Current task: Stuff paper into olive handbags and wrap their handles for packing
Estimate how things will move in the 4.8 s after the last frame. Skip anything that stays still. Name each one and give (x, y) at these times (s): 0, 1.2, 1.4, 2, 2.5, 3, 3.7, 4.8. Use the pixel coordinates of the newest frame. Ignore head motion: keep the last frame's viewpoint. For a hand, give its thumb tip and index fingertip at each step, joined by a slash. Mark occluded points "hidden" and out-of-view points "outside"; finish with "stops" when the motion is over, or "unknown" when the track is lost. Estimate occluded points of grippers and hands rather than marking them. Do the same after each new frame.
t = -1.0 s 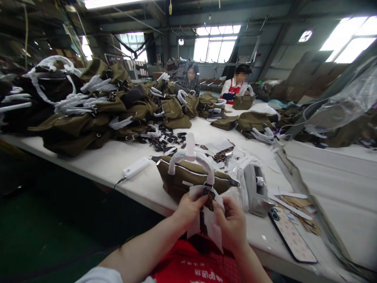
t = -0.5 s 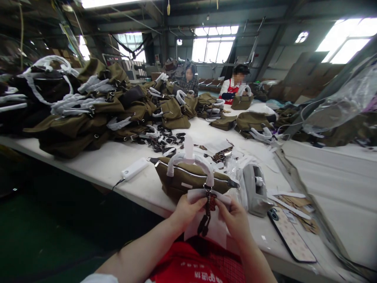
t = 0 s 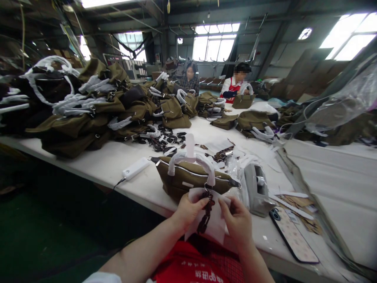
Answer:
white wrapping paper sheet: (208, 216) (199, 209) (198, 210) (200, 208) (201, 197) (190, 210) (195, 197) (194, 203)
left hand: (211, 199)/(210, 196) (204, 194)/(203, 196) (204, 194)/(204, 195) (200, 205)/(200, 197) (202, 205)/(199, 197) (193, 207)/(193, 193) (186, 207)/(188, 187) (187, 205)/(191, 191)
right hand: (218, 201)/(220, 203) (210, 198)/(207, 195) (205, 197)/(208, 206) (201, 194)/(203, 204) (202, 193)/(202, 208) (201, 193)/(199, 206) (193, 199)/(196, 207) (196, 195)/(196, 210)

